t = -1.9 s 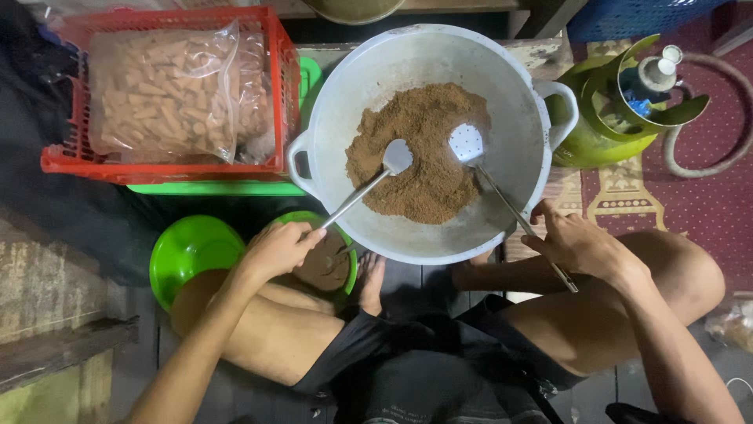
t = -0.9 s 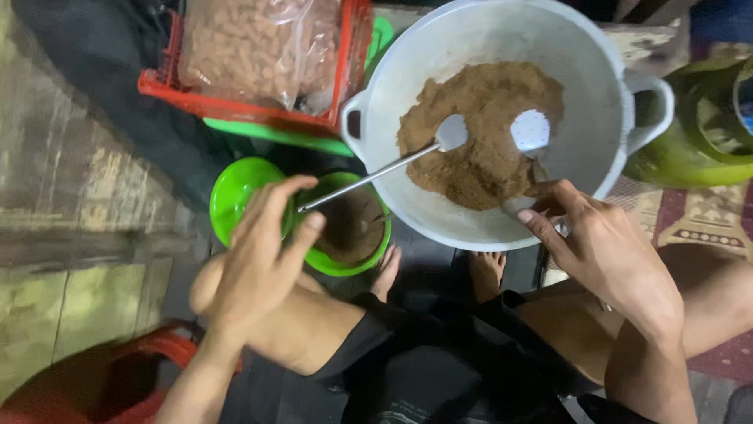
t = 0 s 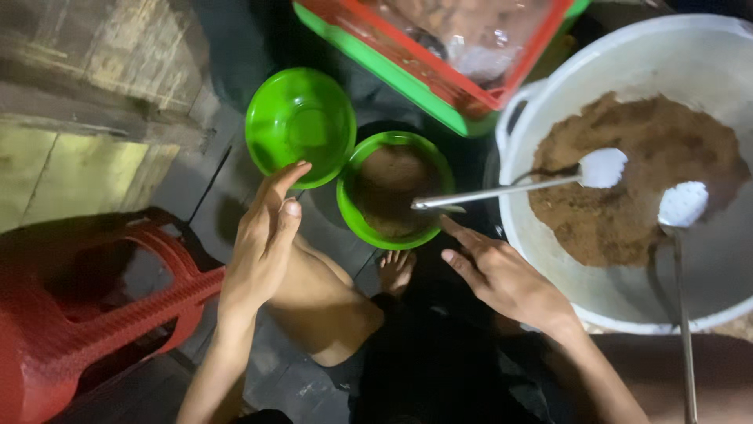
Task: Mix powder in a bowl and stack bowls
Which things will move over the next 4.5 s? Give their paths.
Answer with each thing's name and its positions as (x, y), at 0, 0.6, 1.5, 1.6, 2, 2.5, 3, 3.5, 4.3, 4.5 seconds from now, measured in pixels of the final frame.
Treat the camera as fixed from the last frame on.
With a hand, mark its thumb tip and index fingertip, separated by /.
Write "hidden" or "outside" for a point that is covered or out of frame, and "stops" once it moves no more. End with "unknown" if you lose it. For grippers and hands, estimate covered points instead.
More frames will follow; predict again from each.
green bowl of brown powder: (395, 190) (395, 190) (397, 186) (396, 188) (373, 206) (319, 237) (278, 249) (267, 245) (261, 243) (261, 243)
left hand: (289, 202)/(308, 164) (261, 192)/(282, 177) (337, 191)/(343, 192) (335, 193)/(338, 195) (308, 210)/(318, 211) (254, 247)/(269, 248) (222, 279)/(237, 279) (221, 276)/(232, 275) (210, 194)/(205, 182) (238, 157)/(234, 150)
right hand: (443, 247)/(440, 226) (399, 159)/(401, 141) (450, 170)/(440, 149) (450, 167)/(442, 152) (437, 191)/(428, 178) (354, 204)/(352, 192) (298, 214)/(301, 204) (280, 214)/(279, 201) (332, 145)/(347, 149) (344, 112)/(356, 98)

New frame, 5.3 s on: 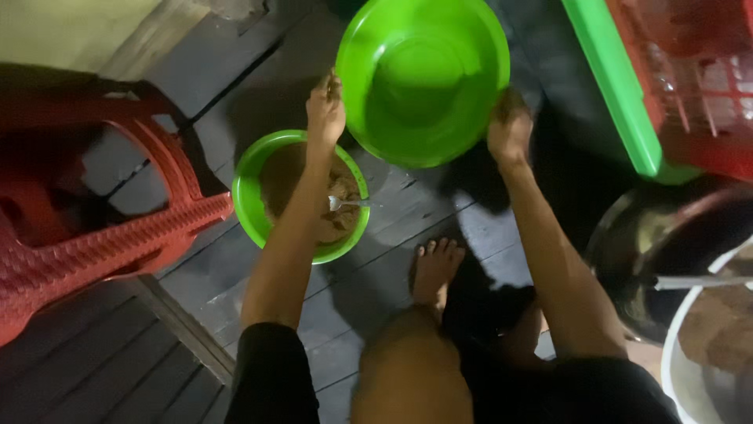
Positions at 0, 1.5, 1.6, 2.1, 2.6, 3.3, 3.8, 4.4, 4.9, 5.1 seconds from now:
green bowl of brown powder: (294, 194) (294, 194) (294, 194) (294, 194) (301, 202) (306, 193) (345, 110) (351, 109) stops
empty green bowl: (422, 78) (480, 176) (482, 177) (489, 182) (477, 183) (477, 183) (477, 183) (477, 183) (476, 174) (481, 176)
left hand: (336, 79)/(334, 68) (451, 116)/(443, 113) (457, 115)/(447, 113) (383, 159)/(382, 135) (246, 222)/(235, 200) (254, 234)/(252, 234) (263, 147)/(288, 146) (280, 142)/(297, 140) (402, 213)/(390, 199) (421, 221)/(414, 209)
right hand: (501, 97)/(495, 100) (493, 238)/(482, 234) (480, 241)/(488, 237) (500, 206)/(501, 220) (370, 145)/(372, 138) (351, 159)/(344, 150) (425, 83)/(411, 55) (429, 89)/(435, 76) (523, 113)/(533, 98) (543, 145)/(541, 147)

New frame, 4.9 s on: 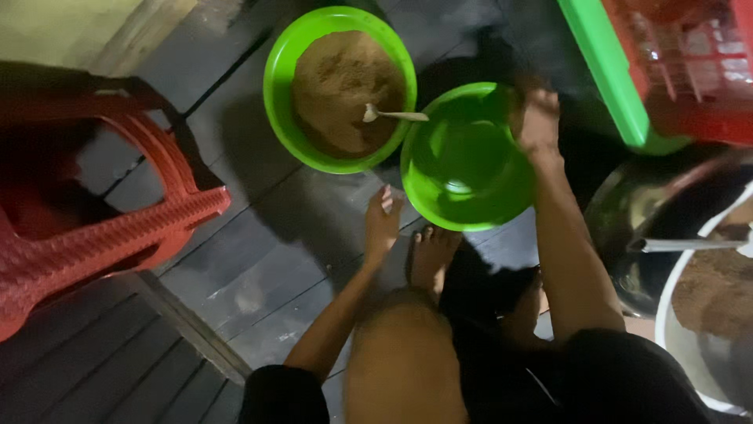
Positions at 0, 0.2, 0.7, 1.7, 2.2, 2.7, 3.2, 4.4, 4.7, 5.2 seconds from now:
solid metal spatula: (700, 245) (700, 245) (700, 245) (700, 245) (700, 245) (700, 245) (713, 247) outside outside (723, 202)
perforated metal spatula: outside outside outside outside outside outside (735, 376) outside outside outside
left hand: (397, 198)/(385, 185) (416, 205)/(409, 194) (413, 198)/(405, 185) outside/(746, 223) outside outside (725, 251)/(673, 215) outside outside (702, 216)/(672, 198)
right hand: (515, 94)/(524, 78) (537, 126)/(535, 128) (536, 135)/(532, 125) (529, 245)/(536, 204) outside outside outside outside outside outside

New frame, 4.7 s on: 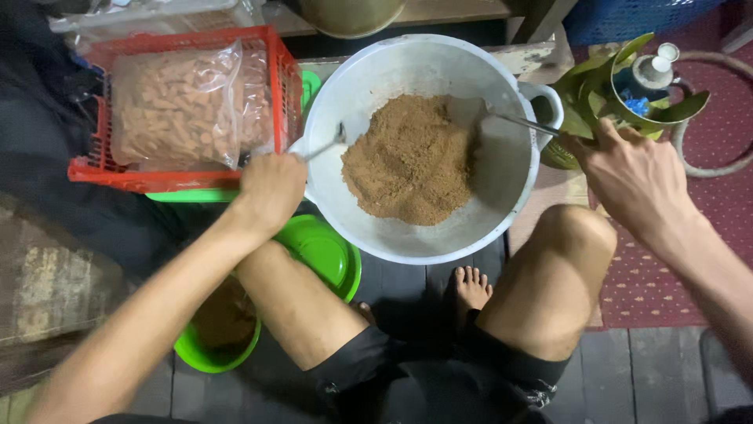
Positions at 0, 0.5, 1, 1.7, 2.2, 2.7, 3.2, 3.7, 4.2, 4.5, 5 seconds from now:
solid metal spatula: (322, 148) (337, 178) (322, 191) (346, 196) (343, 211) (328, 195) (344, 187) (351, 186) (348, 184) (345, 191) (310, 164)
perforated metal spatula: (518, 120) (502, 171) (501, 168) (486, 200) (511, 190) (506, 172) (512, 166) (499, 161) (497, 160) (485, 166) (537, 128)
left hand: (290, 168)/(291, 178) (306, 204)/(298, 209) (295, 221)/(280, 224) (319, 211)/(298, 230) (310, 246)/(316, 253) (300, 248)/(283, 257) (307, 238)/(296, 244) (295, 214)/(293, 209) (294, 216)/(288, 207) (288, 217)/(291, 206) (258, 215)/(241, 219)
right hand: (597, 147)/(561, 127) (554, 194)/(563, 197) (575, 201)/(537, 176) (524, 213)/(525, 213) (580, 217)/(539, 189) (567, 216)/(580, 204) (572, 247)/(582, 196) (559, 183)/(571, 154) (572, 167)/(582, 166) (560, 203)/(550, 161) (610, 143)/(599, 136)

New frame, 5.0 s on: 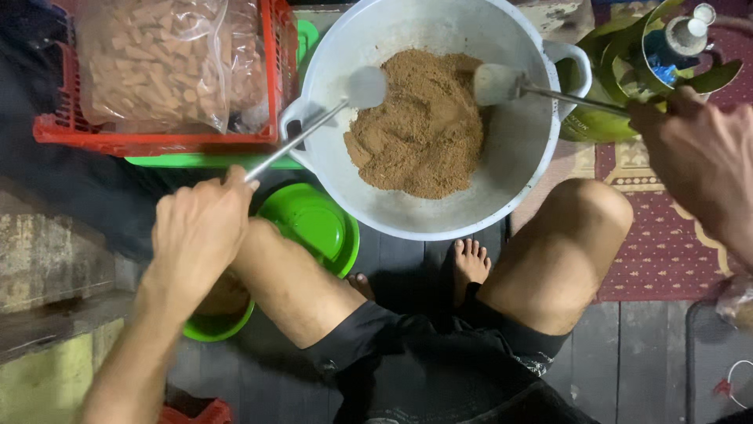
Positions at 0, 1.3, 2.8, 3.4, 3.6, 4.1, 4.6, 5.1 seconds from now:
solid metal spatula: (308, 132) (347, 157) (323, 148) (373, 146) (383, 134) (331, 156) (332, 170) (371, 155)
perforated metal spatula: (559, 97) (506, 123) (524, 99) (479, 83) (488, 77) (551, 96) (518, 146) (491, 134)
left hand: (251, 188)/(233, 192) (310, 197)/(299, 189) (286, 165)/(269, 168) (339, 172)/(333, 173) (355, 163)/(345, 160) (288, 185)/(268, 192) (282, 164)/(280, 173) (338, 172)/(326, 186)
right hand: (642, 116)/(629, 107) (541, 161)/(563, 131) (584, 104)/(612, 108) (537, 80)/(544, 85) (539, 83)/(535, 76) (637, 92)/(641, 104) (568, 142)/(561, 155) (540, 162)/(525, 152)

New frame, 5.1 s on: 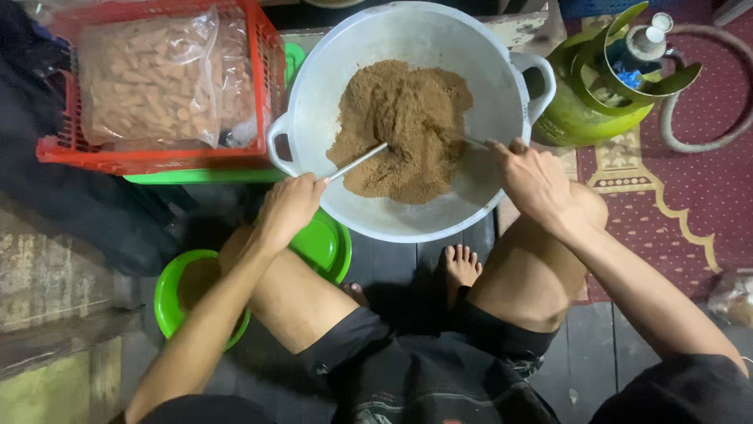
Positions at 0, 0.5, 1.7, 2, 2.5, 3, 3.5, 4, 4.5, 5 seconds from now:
solid metal spatula: (355, 163) (317, 188) (307, 174) (308, 178) (306, 174) (297, 160) (327, 189) (324, 173) (302, 132) (288, 153)
perforated metal spatula: (468, 139) (504, 76) (511, 121) (517, 127) (491, 169) (512, 92) (468, 61) (452, 74) (492, 57) (434, 31)
left hand: (323, 178)/(314, 194) (282, 208)/(266, 215) (271, 193)/(251, 205) (270, 197)/(249, 203) (262, 192)/(248, 203) (268, 182)/(246, 192) (297, 205)/(279, 207) (289, 202)/(277, 213) (254, 160)/(254, 158) (258, 188)/(242, 190)
right hand: (514, 163)/(501, 154) (563, 96)/(543, 76) (579, 111)/(583, 126) (588, 127)/(564, 129) (520, 186)/(519, 186) (568, 101)/(547, 83) (529, 56)/(510, 47) (512, 75)/(498, 61) (558, 55)/(545, 48) (499, 40)/(481, 32)

